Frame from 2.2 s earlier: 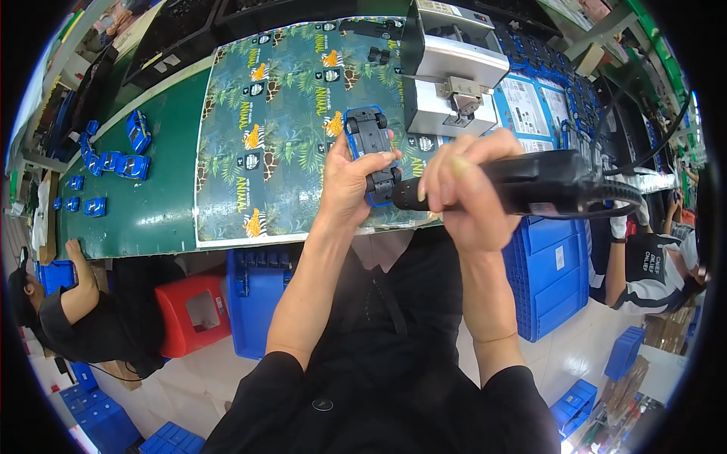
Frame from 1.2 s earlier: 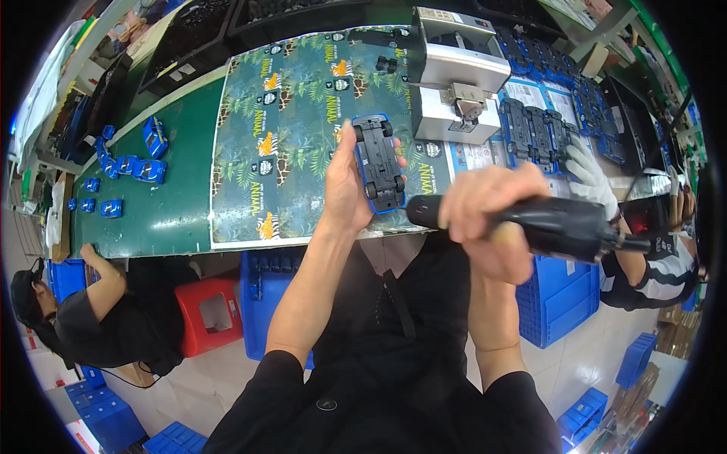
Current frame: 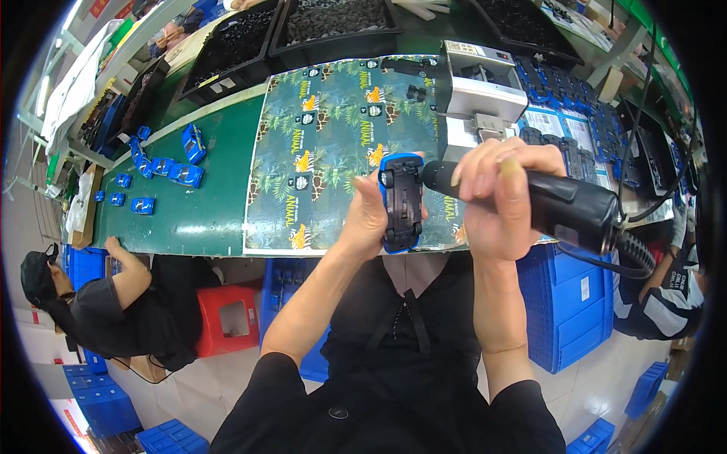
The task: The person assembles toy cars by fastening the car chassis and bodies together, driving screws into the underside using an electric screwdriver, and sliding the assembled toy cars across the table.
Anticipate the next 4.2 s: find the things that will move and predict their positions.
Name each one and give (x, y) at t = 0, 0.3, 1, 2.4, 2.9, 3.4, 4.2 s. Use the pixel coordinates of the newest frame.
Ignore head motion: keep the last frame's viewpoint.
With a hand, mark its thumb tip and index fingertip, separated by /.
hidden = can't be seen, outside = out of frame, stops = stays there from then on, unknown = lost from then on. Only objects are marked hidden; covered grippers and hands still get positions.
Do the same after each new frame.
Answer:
black electric screwdriver: (525, 199) (529, 205) (534, 210) (567, 241) (623, 283) (620, 276) (577, 136)
blue toy car: (401, 202) (428, 201) (232, 191) (124, 210) stops
blue toy car: (532, 141) (532, 141) (532, 141) (532, 141) (524, 167) (521, 208) (438, 205)
left hand: (354, 181)/(420, 160) (374, 181)/(430, 169) (266, 215)/(251, 167) (402, 233)/(409, 209) (528, 171)/(520, 127) (526, 204)/(519, 185) (457, 196)/(446, 182)
right hand: (507, 166)/(508, 162) (475, 171)/(495, 163) (550, 187)/(538, 188) (550, 228)/(556, 222) (595, 278)/(602, 268) (598, 265)/(601, 257) (559, 94)/(567, 97)

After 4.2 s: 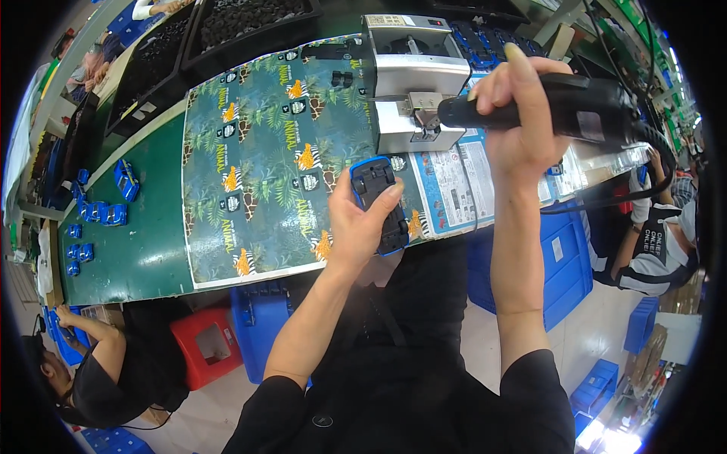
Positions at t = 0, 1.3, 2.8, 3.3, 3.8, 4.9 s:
black electric screwdriver: (540, 110) (506, 181) (498, 73) (512, 222) (487, 230) (498, 255)
blue toy car: (379, 204) (388, 210) (360, 197) (365, 197) (366, 195) (378, 197)
left hand: (400, 188)/(386, 173) (404, 190)/(389, 169) (374, 196)/(354, 152) (385, 195)/(357, 151) (377, 180)/(374, 163) (375, 153)/(389, 169)
right hand: (514, 61)/(523, 62) (455, 146)/(469, 153) (441, 48)/(456, 67) (482, 211)/(480, 206) (390, 253)/(431, 229) (422, 302)/(457, 251)

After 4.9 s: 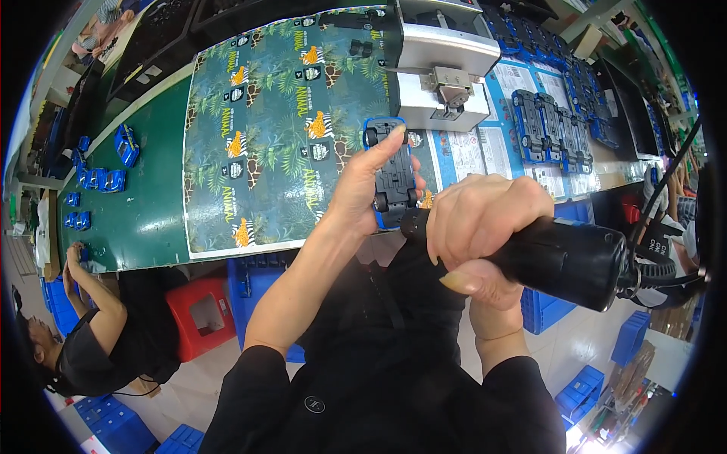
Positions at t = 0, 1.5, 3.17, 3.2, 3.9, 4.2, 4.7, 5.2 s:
black electric screwdriver: (523, 250) (510, 124) hidden hidden hidden hidden hidden hidden
blue toy car: (392, 174) (344, 215) (387, 294) (387, 294) (386, 298) (384, 298) (382, 300) (386, 293)
left hand: (393, 127)/(406, 146) (291, 194)/(335, 178) (399, 308)/(387, 290) (398, 308)/(387, 290) (398, 313)/(385, 296) (394, 313)/(391, 293) (393, 312)/(393, 294) (394, 298)/(392, 279)
right hand: (443, 294)/(485, 241) (514, 159)/(544, 133) (386, 297)/(393, 284) (386, 297)/(393, 285) (382, 302)/(395, 295) (386, 300)/(390, 280) (381, 298)/(381, 286) (386, 281)/(386, 270)

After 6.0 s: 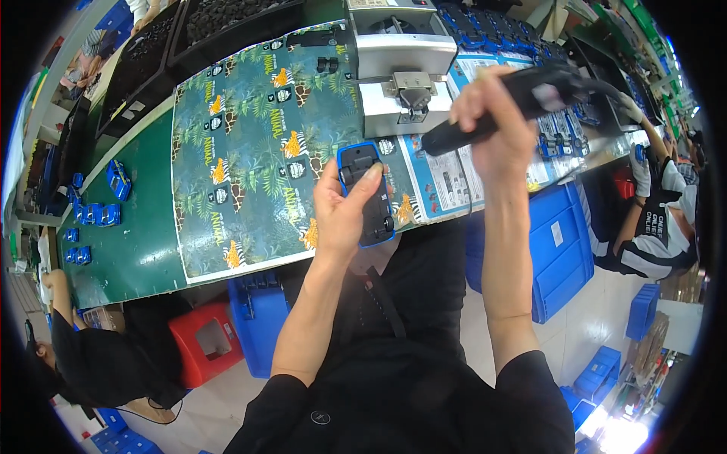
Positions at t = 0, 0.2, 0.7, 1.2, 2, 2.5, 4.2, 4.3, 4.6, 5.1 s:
black electric screwdriver: (505, 109) (525, 66) (472, 42) (545, 37) (516, 163) (474, 158) (518, 143) (517, 145) stops
blue toy car: (367, 193) (371, 189) (372, 189) (374, 189) (375, 191) (373, 195) (329, 170) (325, 169) (315, 166) (342, 169)
left hand: (377, 169)/(372, 160) (384, 170)/(377, 160) (387, 169)/(381, 159) (388, 168)/(383, 158) (388, 169)/(381, 157) (389, 172)/(385, 160) (284, 134)/(332, 134) (282, 131)/(327, 132) (285, 132)/(312, 128) (371, 194)/(333, 156)
right hand: (486, 81)/(481, 73) (494, 17)/(499, 16) (418, 20)/(425, 22) (583, 5)/(567, 18) (517, 148)/(526, 124) (394, 173)/(436, 146) (486, 121)/(496, 118) stops

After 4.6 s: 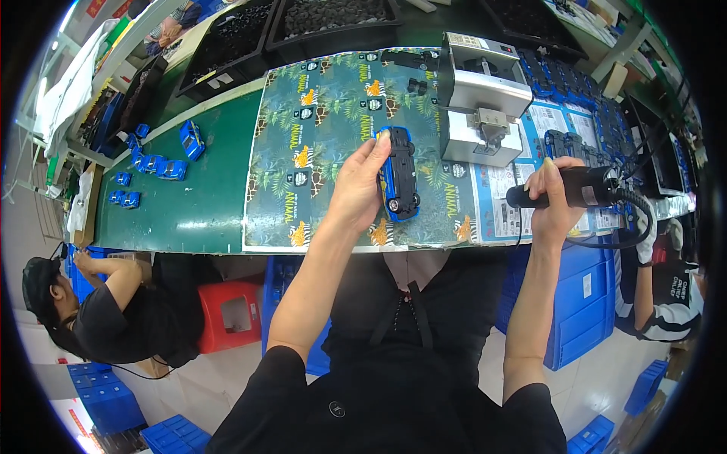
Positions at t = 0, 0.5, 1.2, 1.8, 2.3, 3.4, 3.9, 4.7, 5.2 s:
black electric screwdriver: (565, 188) (564, 191) (567, 195) (572, 194) (590, 174) (610, 279) (625, 288) (610, 145) (550, 92)
blue toy car: (398, 174) (420, 181) (422, 189) (442, 220) (293, 318) hidden hidden hidden hidden
blue toy car: hidden (545, 150) (545, 150) (545, 150) (545, 150) (545, 150) (532, 154) (398, 191) (424, 204)
left hand: (380, 137)/(401, 140) (440, 209)/(414, 169) (428, 206)/(415, 176) (437, 245)/(430, 215) (299, 321)/(286, 320) (471, 237)/(480, 209) (542, 159)/(531, 120) (378, 154)/(404, 158) (438, 182)/(438, 174)
right hand: (544, 165)/(554, 164) (545, 167)/(554, 166) (543, 171)/(555, 170) (578, 170)/(578, 178) (599, 143)/(593, 149) (604, 274)/(607, 258) (595, 295)/(604, 269) (583, 106)/(587, 108) (504, 69)/(513, 89)

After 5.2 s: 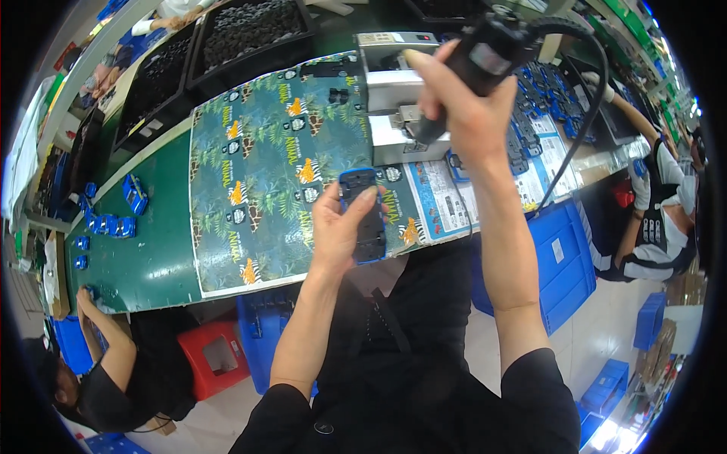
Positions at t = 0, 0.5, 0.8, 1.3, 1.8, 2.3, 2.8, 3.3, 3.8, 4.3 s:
black electric screwdriver: (471, 74) (490, 164) (470, 178) (476, 190) (531, 118) (479, 99) (455, 188) (447, 204) (467, 205) (473, 193)
blue toy car: (363, 216) (369, 215) (374, 220) (375, 220) (331, 189) (346, 191) (346, 192) (346, 192) (342, 190) (228, 221)
left hand: (371, 192)/(371, 183) (380, 192)/(378, 184) (389, 198)/(383, 184) (390, 201)/(384, 185) (332, 176)/(331, 161) (360, 187)/(339, 158) (361, 187)/(340, 160) (356, 181)/(341, 162) (310, 157)/(339, 154) (245, 259)/(226, 205)
right hand: (413, 61)/(429, 80) (465, 132)/(465, 131) (406, 151)/(427, 151) (406, 170)/(439, 168) (522, 78)/(528, 75) (432, 81)/(444, 88) (394, 193)/(413, 183) (374, 213)/(404, 203) (430, 204)/(445, 187) (469, 167)/(470, 169)

